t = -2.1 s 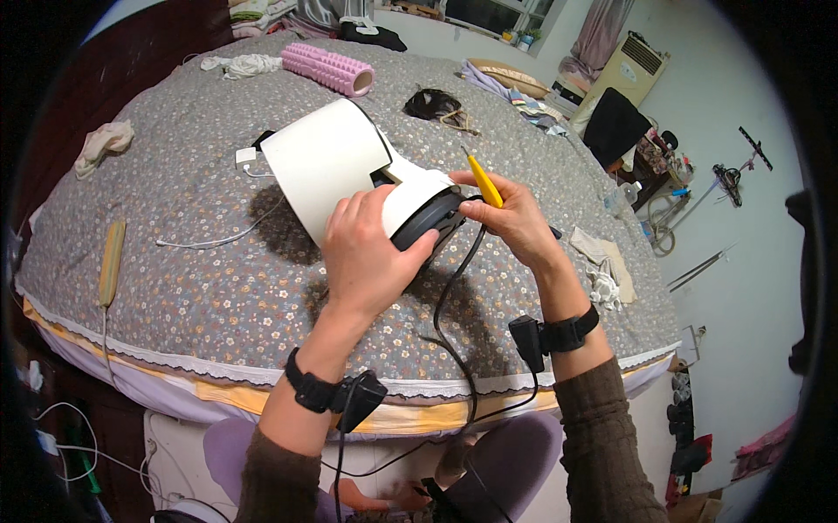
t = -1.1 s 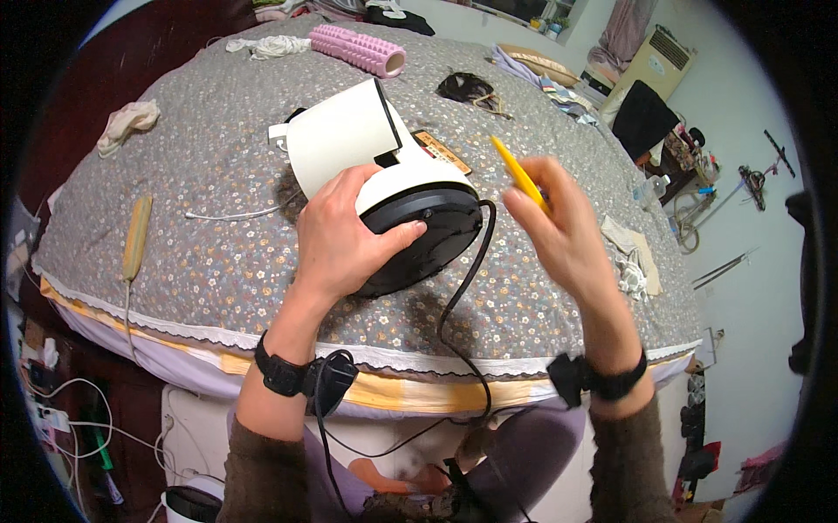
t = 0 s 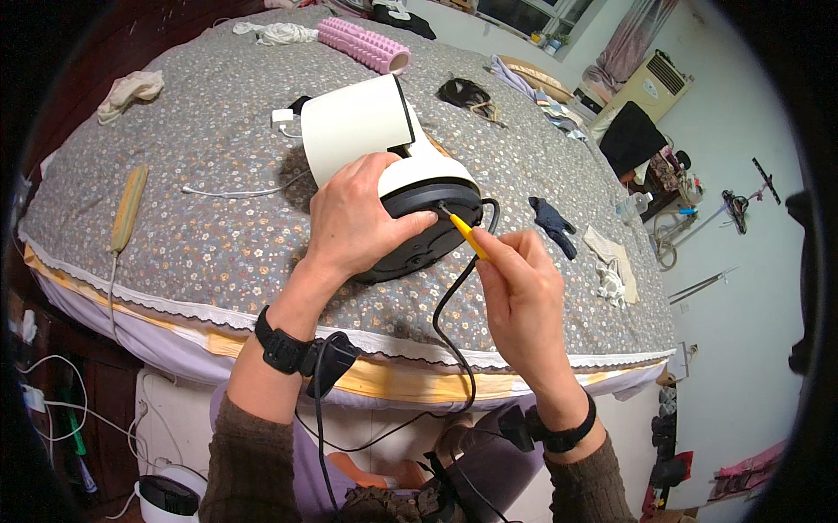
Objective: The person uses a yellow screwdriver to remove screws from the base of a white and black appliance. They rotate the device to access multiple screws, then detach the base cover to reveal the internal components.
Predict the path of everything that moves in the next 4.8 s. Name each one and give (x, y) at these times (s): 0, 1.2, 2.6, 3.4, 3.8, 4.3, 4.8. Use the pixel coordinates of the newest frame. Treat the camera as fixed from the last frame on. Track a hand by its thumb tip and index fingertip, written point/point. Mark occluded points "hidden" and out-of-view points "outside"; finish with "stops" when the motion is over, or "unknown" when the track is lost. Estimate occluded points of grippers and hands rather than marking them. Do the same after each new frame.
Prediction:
white and black desk fan: (390, 167) (388, 163) (385, 147) (392, 143) (393, 149) (386, 147) (384, 147)
small yellow screwdriver: (465, 231) (466, 235) (497, 249) (475, 227) (477, 230) (490, 237) (474, 230)
left hand: (428, 216)/(394, 163) (431, 218)/(397, 165) (442, 224)/(436, 154) (441, 209)/(416, 143) (438, 213)/(421, 159) stops
right hand: (481, 263)/(477, 234) (478, 245)/(468, 217) (514, 209)/(484, 222) (483, 261)/(496, 240) (490, 242)/(491, 247) (504, 231)/(491, 235) (478, 245)/(487, 239)

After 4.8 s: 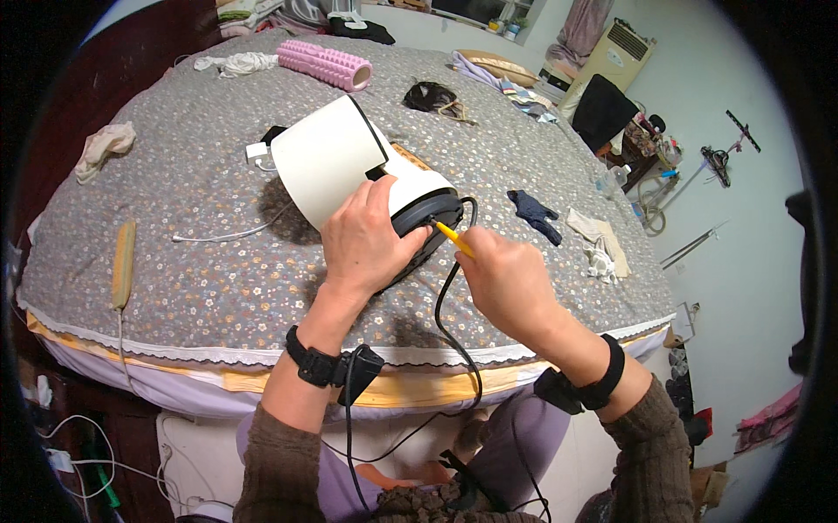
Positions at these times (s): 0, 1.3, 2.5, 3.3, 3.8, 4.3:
small yellow screwdriver: (456, 239) (468, 243) (444, 230) (426, 221) (416, 215) (433, 227)
left hand: (421, 228)/(392, 180) (416, 222)/(386, 179) (392, 210)/(357, 167) stops
right hand: (461, 253)/(469, 246) (460, 228)/(452, 235) (462, 258)/(456, 225) (444, 249)/(441, 217) (440, 250)/(435, 222) (441, 228)/(432, 234)

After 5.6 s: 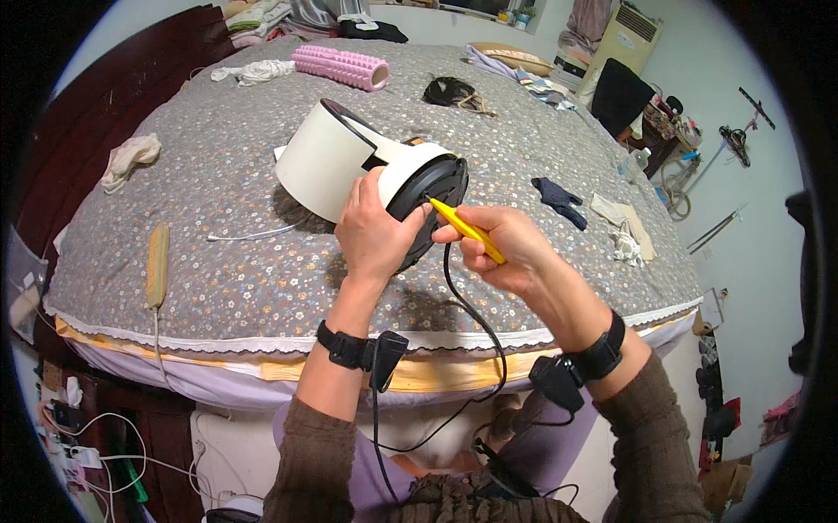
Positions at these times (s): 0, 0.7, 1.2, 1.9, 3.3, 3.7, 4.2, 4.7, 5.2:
white and black desk fan: (367, 170) (366, 165) (364, 168) (359, 168) (384, 185) (384, 185) (383, 185) (376, 181) (370, 176)
small yellow screwdriver: (465, 229) (446, 207) (464, 222) (466, 230) (435, 210) (434, 208) (425, 203) (436, 213) (435, 216)
left hand: (423, 205)/(384, 170) (426, 207)/(386, 170) (430, 209)/(388, 172) (424, 205)/(379, 171) (406, 204)/(379, 175) unknown
right hand: (458, 207)/(444, 215) (454, 218)/(454, 214) (458, 207)/(450, 219) (441, 217)/(439, 224) (460, 235)/(461, 225) (460, 234)/(460, 224) (449, 234)/(441, 204) (433, 205)/(428, 205) (434, 215)/(436, 205)

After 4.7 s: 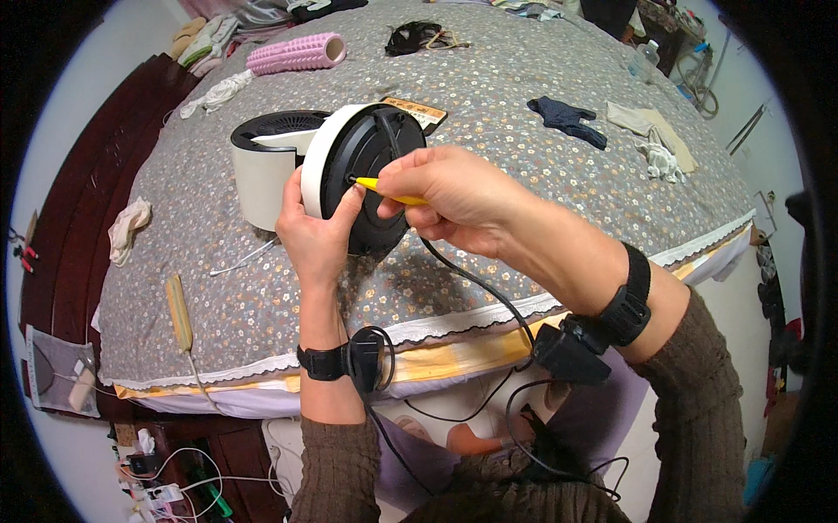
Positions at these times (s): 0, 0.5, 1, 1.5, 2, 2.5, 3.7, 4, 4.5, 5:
white and black desk fan: (325, 173) (319, 169) (327, 170) (319, 174) (313, 175) (316, 175) (316, 171) (317, 172) (314, 175) (306, 174)
small yellow screwdriver: (388, 190) (390, 192) (392, 195) (400, 203) (378, 198) (369, 199) (379, 195) stops
left hand: (357, 186)/(318, 165) (353, 185)/(312, 164) (360, 186)/(316, 166) (359, 189)/(295, 142) (360, 183)/(323, 148) (358, 199)/(304, 149) (362, 198)/(311, 147) (361, 198)/(311, 147) (365, 200)/(314, 148) (367, 199)/(302, 147)
right hand: (380, 182)/(377, 183) (383, 195)/(386, 181) (381, 178)/(386, 197) (387, 142)/(391, 166) (378, 199)/(382, 169) (389, 209)/(398, 200) (400, 211)/(414, 199) (394, 214)/(411, 201) (390, 194)/(399, 204) (386, 208)/(402, 182)

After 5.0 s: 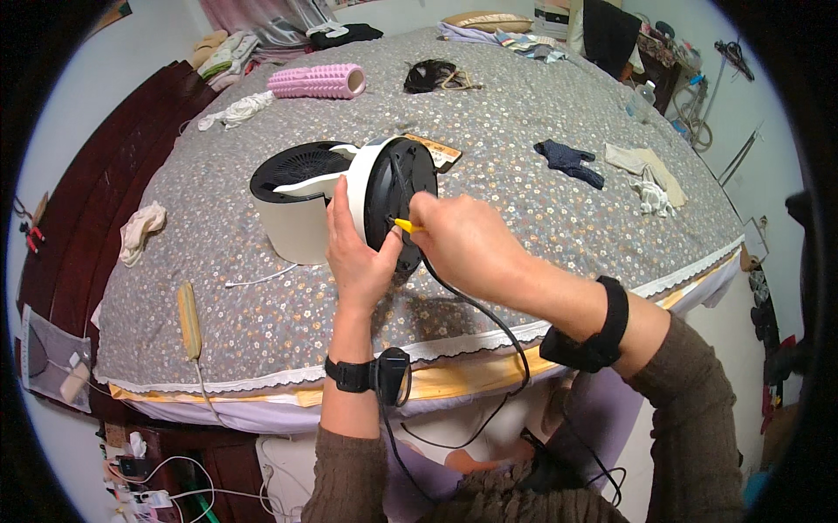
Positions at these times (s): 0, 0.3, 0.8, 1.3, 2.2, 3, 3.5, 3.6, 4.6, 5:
white and black desk fan: (340, 199) (339, 201) (346, 205) (366, 207) (418, 180) (435, 197) (509, 193) (499, 186) (489, 207) (514, 205)
small yellow screwdriver: (405, 226) (432, 241) (511, 248) (507, 238) (517, 247) (578, 200) (611, 162) (615, 171) (444, 223) (569, 193)
left hand: (393, 227)/(340, 173) (395, 232)/(345, 180) (387, 238)/(329, 212) (424, 273)/(372, 241) (461, 293)/(454, 252) (486, 318)/(489, 278) (522, 299)/(526, 268) (515, 295)/(516, 267) (441, 259)/(429, 240) (450, 247)/(443, 241)
right hand: (413, 236)/(427, 214) (414, 220)/(407, 232) (485, 238)/(483, 236) (500, 203)/(477, 221) (504, 216)/(490, 228) (559, 203)/(552, 200) (546, 198)/(598, 121) (558, 175)/(593, 112) (462, 216)/(430, 183) (535, 215)/(539, 167)

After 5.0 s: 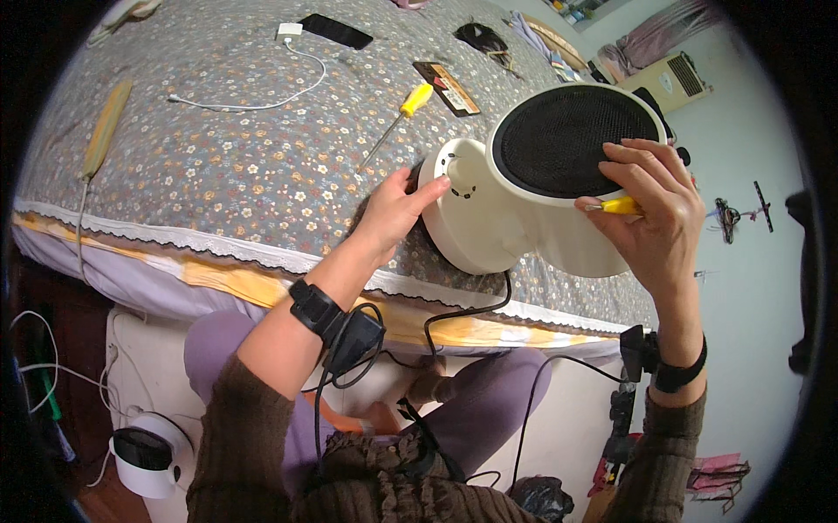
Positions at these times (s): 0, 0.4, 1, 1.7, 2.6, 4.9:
white and black desk fan: (543, 183) (543, 176) (340, 45) (369, 35) (563, 152) (348, 60)
small yellow screwdriver: (618, 207) (640, 248) (420, 18) (425, 178) (499, 270) (585, 355)
left hand: (444, 180)/(426, 173) (443, 183)/(432, 166) (312, 127)/(285, 129) (330, 131)/(307, 137) (441, 182)/(428, 143) (307, 5)/outside
right hand: (577, 203)/(609, 172) (575, 220)/(621, 171) (396, 38)/outside (419, 129)/(404, 150) (527, 217)/(502, 208) (601, 329)/(590, 326)

